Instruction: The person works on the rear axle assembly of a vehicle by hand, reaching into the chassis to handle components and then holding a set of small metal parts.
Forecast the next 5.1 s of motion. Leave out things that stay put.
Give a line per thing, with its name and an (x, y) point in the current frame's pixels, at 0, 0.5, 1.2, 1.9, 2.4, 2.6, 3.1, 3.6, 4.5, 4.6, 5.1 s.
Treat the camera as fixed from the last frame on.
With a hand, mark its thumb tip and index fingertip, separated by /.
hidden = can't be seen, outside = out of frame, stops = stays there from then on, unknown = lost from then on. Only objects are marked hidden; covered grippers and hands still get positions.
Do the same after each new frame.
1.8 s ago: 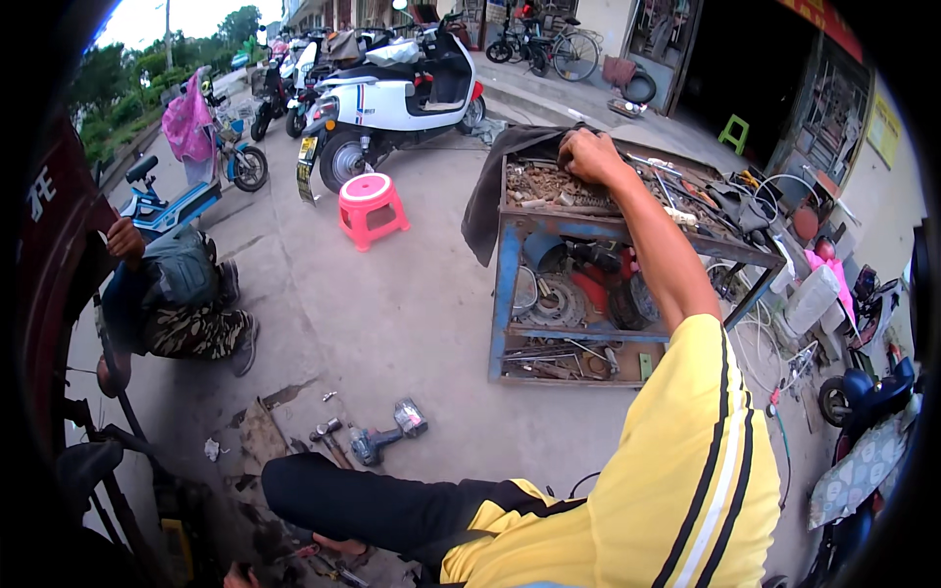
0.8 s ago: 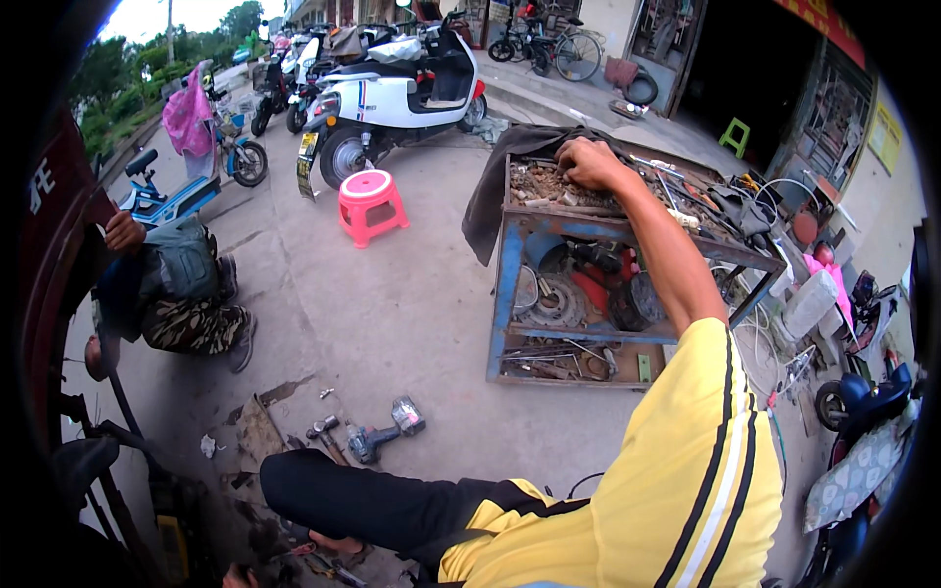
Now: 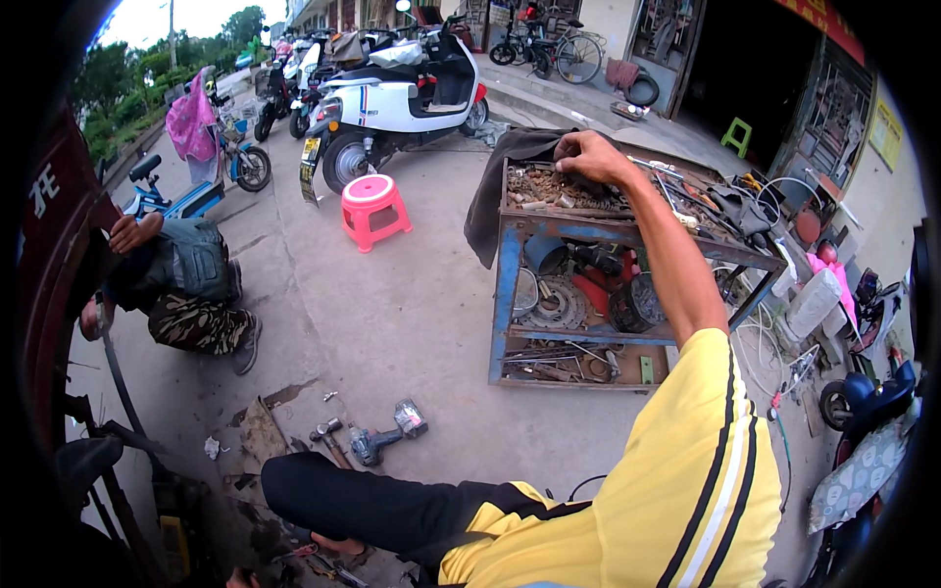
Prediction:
left hand: (252, 575)/(241, 569) (254, 574)/(242, 568) (258, 582)/(245, 575) (257, 581)/(249, 578) (257, 581)/(252, 577) (256, 585)/(250, 580) (256, 579)/(247, 573) outside outside outside (259, 586)/(251, 580)
right hand: (562, 166)/(557, 159) (589, 171)/(576, 176) (583, 160)/(569, 157) (599, 159)/(585, 152) (570, 169)/(573, 159) (563, 147)/(569, 142) (549, 161)/(543, 155) (561, 161)/(553, 152) (551, 159)/(547, 148) (548, 160)/(545, 151) (547, 119)/(537, 116)

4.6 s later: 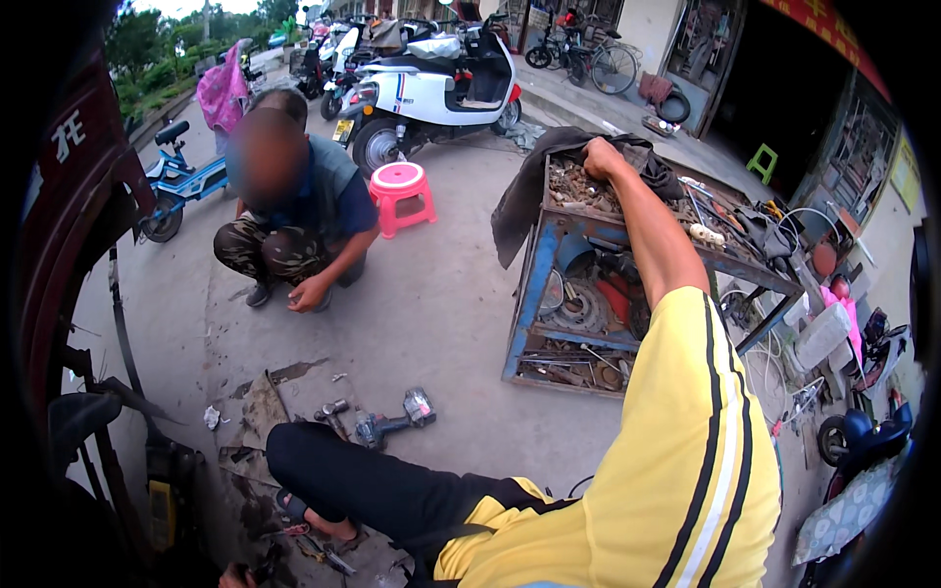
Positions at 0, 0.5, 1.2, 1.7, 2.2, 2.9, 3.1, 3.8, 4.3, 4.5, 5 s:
small metal nut: hidden (583, 120) (200, 582) (169, 572) (143, 557) hidden hidden hidden hidden hidden hidden
left hand: (247, 573)/(241, 567) (248, 563)/(239, 555) outside unknown
right hand: (585, 164)/(582, 156) (593, 124)/(583, 119) (194, 578)/(195, 577) (167, 567)/(173, 572) (141, 553)/(146, 557) (134, 557)/(140, 564) (134, 556)/(140, 563) (125, 546)/(128, 553) stops

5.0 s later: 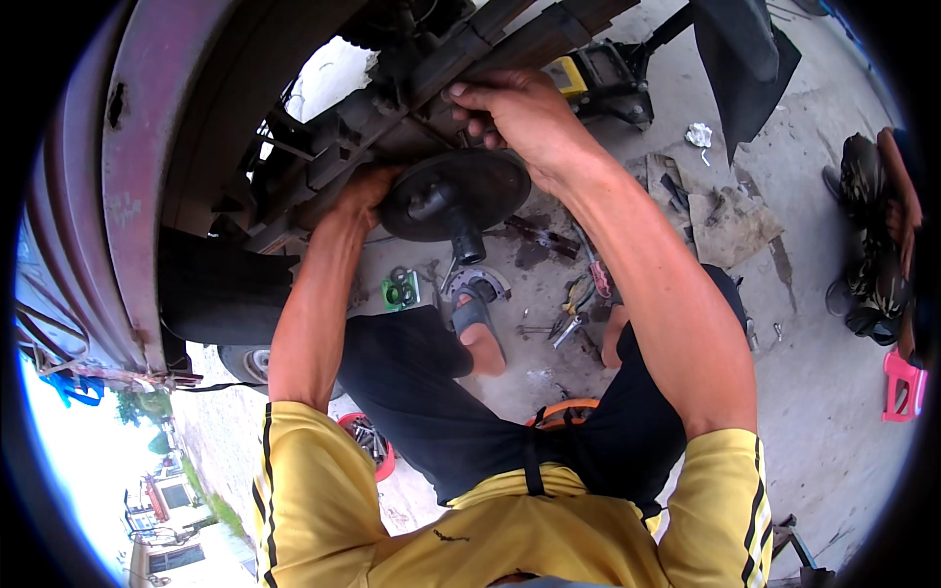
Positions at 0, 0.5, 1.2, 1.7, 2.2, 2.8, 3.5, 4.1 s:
left hand: (415, 164)/(424, 170) (405, 168)/(418, 169) (416, 167)/(426, 168) (406, 167)/(418, 170) (404, 164)/(417, 165) (405, 163)/(415, 163) (374, 167)/(381, 164) (381, 170)/(387, 162)

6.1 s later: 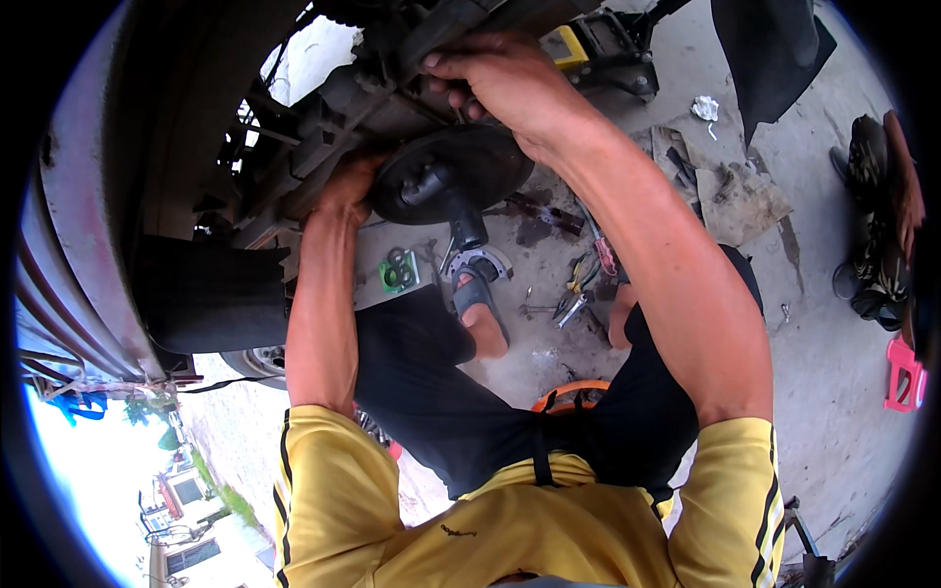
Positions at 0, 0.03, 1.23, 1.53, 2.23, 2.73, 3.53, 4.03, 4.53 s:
left hand: (403, 150)/(412, 147) (402, 150)/(412, 147) (401, 145)/(410, 142) (401, 144)/(411, 141) (423, 148)/(431, 144) (424, 141)/(433, 134) (406, 147)/(421, 145) (407, 144)/(421, 143) (396, 144)/(411, 135)
right hand: (431, 60)/(420, 64) (431, 61)/(420, 64) (427, 70)/(422, 77) (422, 84)/(423, 83) (412, 131)/(437, 110) (413, 127)/(436, 130) (414, 134)/(435, 125) (422, 134)/(450, 118) (421, 134)/(450, 120)

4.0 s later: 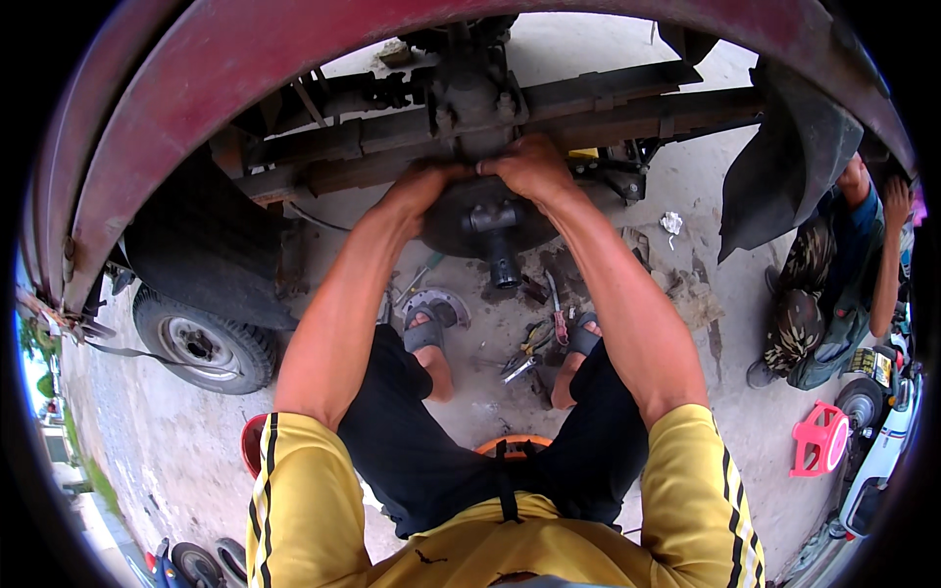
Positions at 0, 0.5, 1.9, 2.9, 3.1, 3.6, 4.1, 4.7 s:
thin metal pin: (489, 362) (489, 362) (489, 362) (489, 362) (489, 362) (489, 362) (479, 362) (530, 331)
left hand: (468, 171)/(475, 176) (465, 167)/(474, 165) (464, 170)/(473, 174) (478, 165)/(475, 165) (472, 163)/(467, 166) (463, 164)/(468, 171) (468, 163)/(475, 173) (467, 155)/(459, 160)
right hand: (481, 169)/(501, 165) (479, 168)/(499, 167) (482, 166)/(499, 159) (561, 295)/(564, 295) (519, 372)/(522, 362) (497, 399)/(501, 390) (478, 385)/(479, 380) (530, 337)/(530, 325)

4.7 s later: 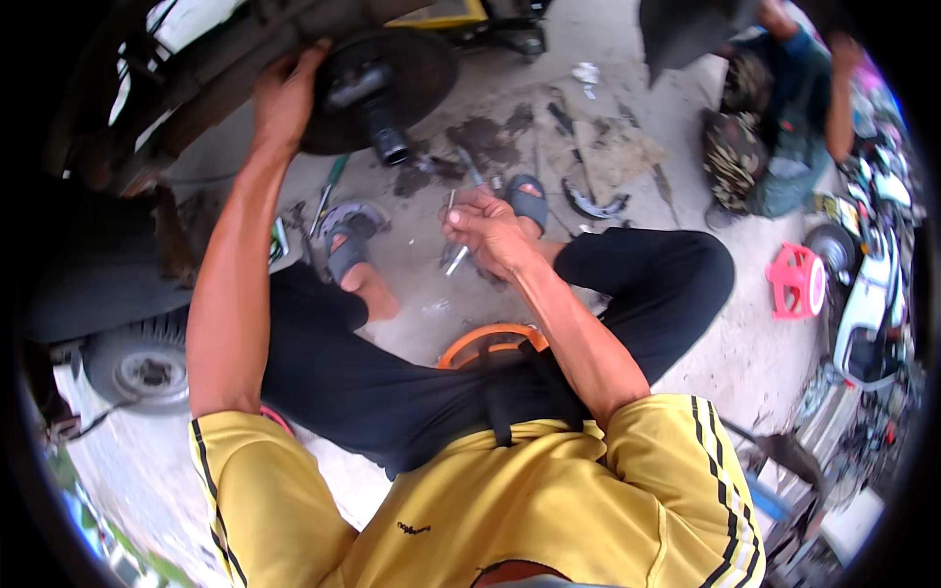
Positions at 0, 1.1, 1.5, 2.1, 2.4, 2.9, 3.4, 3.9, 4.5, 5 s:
small metal nut: hidden hidden hidden hidden hidden (444, 104) (384, 24) (373, 20) (348, 47) hidden
left hand: (326, 40)/(324, 53) (333, 28)/(318, 23) (348, 46)/(346, 53) (362, 56)/(356, 66) (365, 42)/(359, 45) (342, 51)/(350, 64) (346, 56)/(355, 65) (347, 57)/(355, 66) (340, 60)/(352, 64) (340, 61)/(350, 65)
right hand: (457, 215)/(453, 203) (684, 317)/(687, 302) (439, 245)/(443, 242) (426, 246)/(423, 236) (420, 226)/(415, 225) (455, 92)/(446, 91) (391, 13)/(389, 8) (379, 14)/(379, 10) (355, 46)/(362, 42) (356, 50)/(366, 42)

